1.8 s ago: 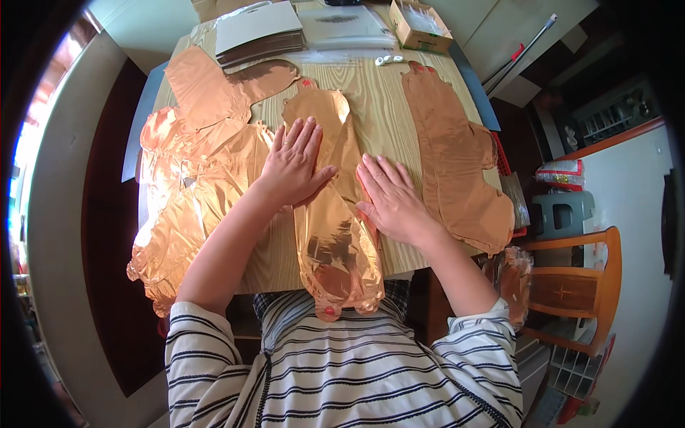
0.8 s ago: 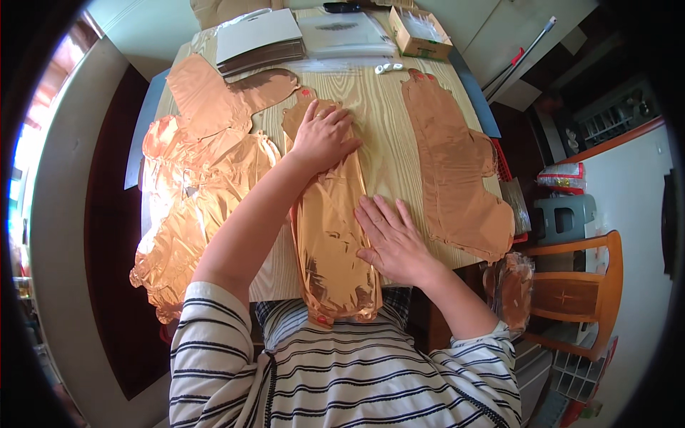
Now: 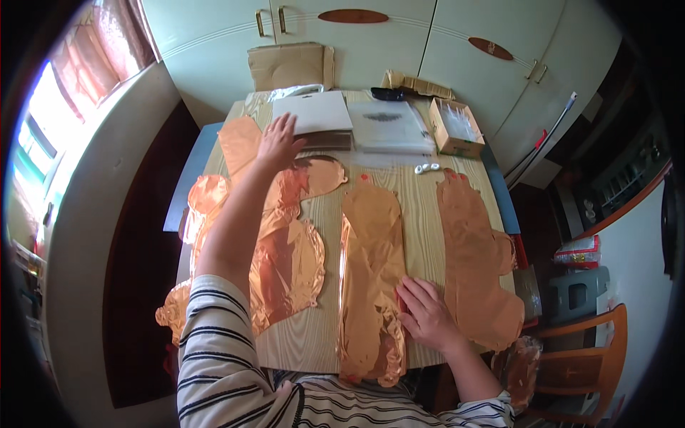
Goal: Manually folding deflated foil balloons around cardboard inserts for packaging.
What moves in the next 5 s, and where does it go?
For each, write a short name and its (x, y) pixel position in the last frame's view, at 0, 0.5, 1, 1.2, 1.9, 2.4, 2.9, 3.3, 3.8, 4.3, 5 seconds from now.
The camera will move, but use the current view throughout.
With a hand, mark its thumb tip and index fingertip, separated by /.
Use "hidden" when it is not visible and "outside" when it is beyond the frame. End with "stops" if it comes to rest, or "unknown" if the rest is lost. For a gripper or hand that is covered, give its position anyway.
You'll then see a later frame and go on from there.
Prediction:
folded copper foil balloon bundle: (372, 273) (372, 273) (372, 273) (372, 273) (372, 273) (372, 273) (371, 359) (371, 364) (373, 324) (372, 336) (390, 325)
cardboard insert printed FALL with a white back: (312, 111) (314, 112) (317, 110) (327, 112) (405, 257) (371, 308) (374, 315) (377, 327) (341, 328) (338, 345) (344, 340)
left hand: (305, 140)/(299, 120) (289, 138)/(289, 137) (295, 133)/(293, 131) (306, 130)/(305, 127) (355, 356)/(358, 328) (330, 375)/(340, 350) (331, 365)/(347, 338) (336, 361)/(348, 348) (339, 355)/(339, 345) (333, 371)/(342, 370) (363, 380)/(383, 372)
right hand: (399, 317)/(402, 289) (402, 311)/(403, 288) (400, 309)/(402, 289) (407, 299)/(410, 278) (434, 297)/(433, 292) (424, 357)/(406, 334) (397, 380)/(393, 374) (406, 366)/(405, 358) (400, 352)/(417, 340) (388, 371)/(387, 358) (407, 362)/(400, 352)

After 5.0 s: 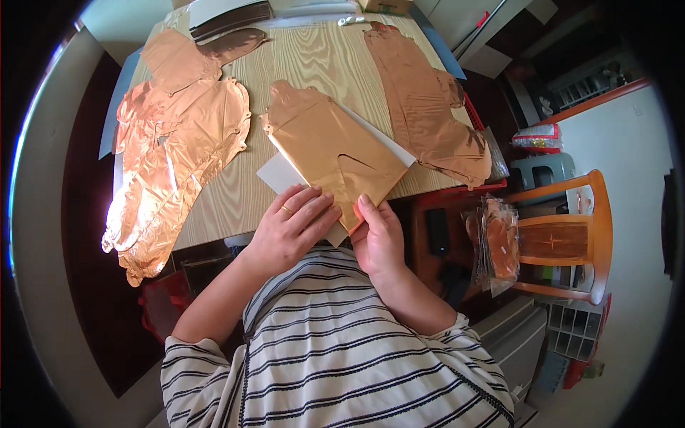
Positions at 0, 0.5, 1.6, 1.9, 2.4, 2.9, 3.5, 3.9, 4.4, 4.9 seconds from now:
folded copper foil balloon bundle: (334, 153) (327, 153) (332, 178) (323, 185) (310, 158) (316, 159) (317, 156) (311, 156) stops
cardboard insert printed FALL with a white back: (280, 173) (269, 164) (266, 145) (316, 167) stops
left hand: (320, 229)/(339, 209) (306, 219)/(323, 193) (271, 204)/(302, 191) (267, 226)/(280, 189) (296, 221)/(294, 192) (301, 232)/(298, 202) (292, 226)/(293, 203) stops
right hand: (365, 193)/(354, 184) (371, 202)/(370, 159) (364, 205)/(354, 204) (350, 216)/(348, 223) (353, 214)/(357, 194) (351, 221)/(340, 192) (365, 203)/(348, 186) (360, 207)/(350, 182) (337, 221)/(328, 200) (325, 219)/(318, 202)

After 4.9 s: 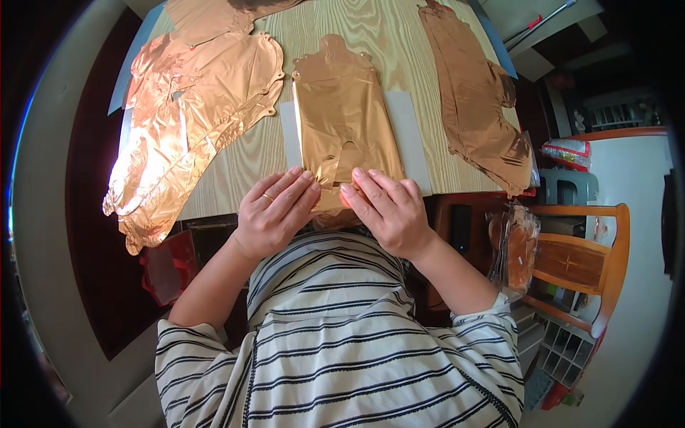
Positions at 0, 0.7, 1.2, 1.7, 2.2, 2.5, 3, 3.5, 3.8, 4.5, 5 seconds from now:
folded copper foil balloon bundle: (342, 128) (337, 139) (346, 125) (348, 115) (350, 116) (349, 111) (368, 122) (351, 135) (354, 132) (341, 129) (344, 128)
cardboard insert printed FALL with a white back: (351, 150) (351, 150) (351, 150) (351, 150) (351, 150) (351, 150) (351, 150) (359, 164) (423, 131) (357, 168) (356, 170)
left hand: (313, 205)/(316, 184) (316, 218)/(323, 209) (305, 161)/(315, 144) (311, 182)/(328, 172) (311, 202)/(319, 180) (344, 193)/(361, 153) (365, 110)/(370, 63) (343, 220)/(365, 176) (334, 210)/(358, 182) (346, 197)/(355, 167) (350, 201)/(367, 166)
right hand: (353, 204)/(349, 185) (366, 216)/(359, 197) (423, 171)/(422, 150) (403, 181)/(402, 160) (346, 221)/(326, 184) (346, 226)/(324, 189) (353, 228)/(333, 183) (414, 202)/(417, 221) (437, 161)/(432, 172) (427, 184)/(436, 193) (392, 195)/(391, 213)

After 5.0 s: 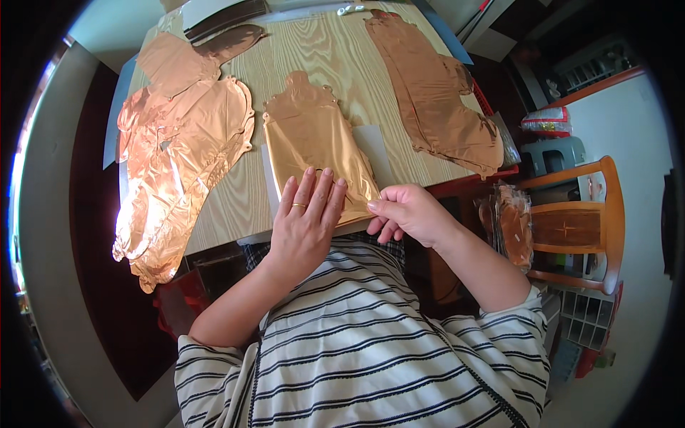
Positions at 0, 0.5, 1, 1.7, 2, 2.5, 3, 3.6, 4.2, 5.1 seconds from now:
folded copper foil balloon bundle: (315, 150) (324, 153) (324, 153) (331, 150) (327, 144) (327, 143) (328, 144) (326, 141) (319, 138) (319, 140)
left hand: (333, 213)/(340, 180) (277, 198)/(269, 173) (297, 182)/(282, 155) (292, 176)/(284, 151) (293, 171)/(283, 145) (292, 170)/(279, 145) (292, 174)/(273, 135) (288, 171)/(267, 127) (289, 184)/(290, 161) (285, 189)/(289, 166)
right hand: (368, 200)/(371, 216) (382, 200)/(379, 214) (382, 201)/(381, 217) (390, 205)/(392, 200) (339, 193)/(341, 149) (334, 205)/(337, 153) unknown

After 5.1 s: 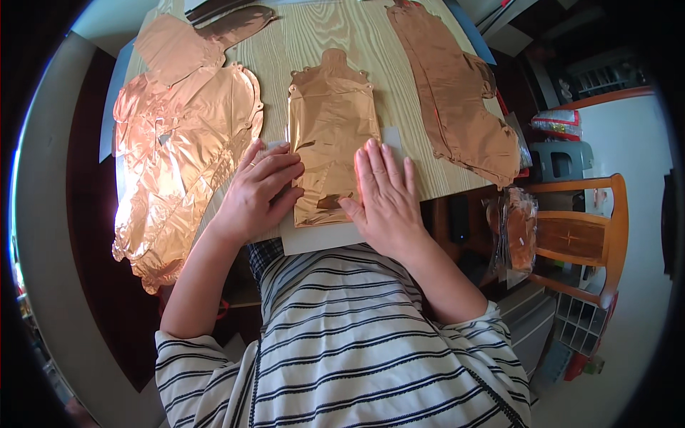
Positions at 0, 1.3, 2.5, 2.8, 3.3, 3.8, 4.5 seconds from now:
left hand: (295, 191)/(300, 167) (295, 190)/(301, 167) (299, 162)/(303, 140) (302, 211)/(309, 157) (304, 219)/(308, 162) (303, 217)/(308, 161) (328, 210)/(313, 157)
right hand: (340, 202)/(361, 149) (371, 254)/(388, 203) (304, 221)/(309, 153) (303, 223)/(309, 152) (334, 195)/(348, 135) (403, 207)/(406, 217) (394, 187)/(389, 201)

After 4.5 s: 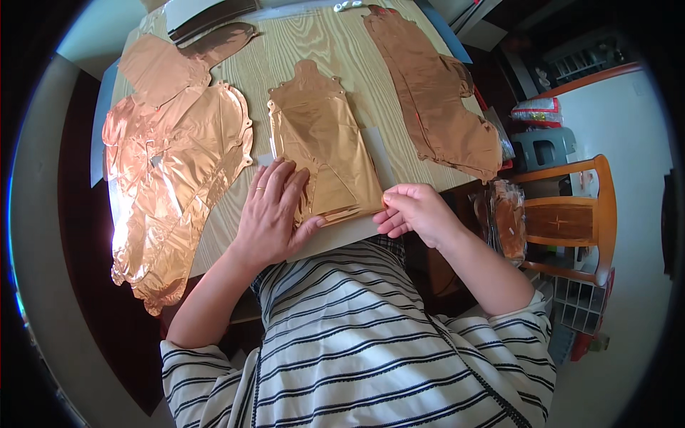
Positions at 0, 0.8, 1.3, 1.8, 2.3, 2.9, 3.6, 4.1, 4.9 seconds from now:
folded copper foil balloon bundle: (320, 144) (319, 142) (319, 141) (320, 143) (321, 145) (322, 147) (316, 155) (336, 179) (337, 217)
cardboard insert printed FALL with a white back: (330, 195) (330, 195) (330, 195) (330, 195) (330, 195) (330, 195) (327, 197) (343, 217) (351, 256)
left hand: (322, 219)/(304, 169) (323, 219)/(308, 167) (324, 218)/(306, 165) (324, 221)/(308, 168) (323, 228)/(308, 175) (283, 209)/(271, 171) (297, 209)/(293, 175) (313, 232)/(312, 203) (304, 230)/(267, 167)
right hand: (383, 191)/(379, 206) (369, 168)/(371, 184) (371, 167)/(364, 174) (373, 175)/(370, 155) (378, 172)/(374, 149) (372, 169)/(371, 149) (369, 181)/(368, 161) (398, 223)/(394, 230) (392, 228)/(382, 201)

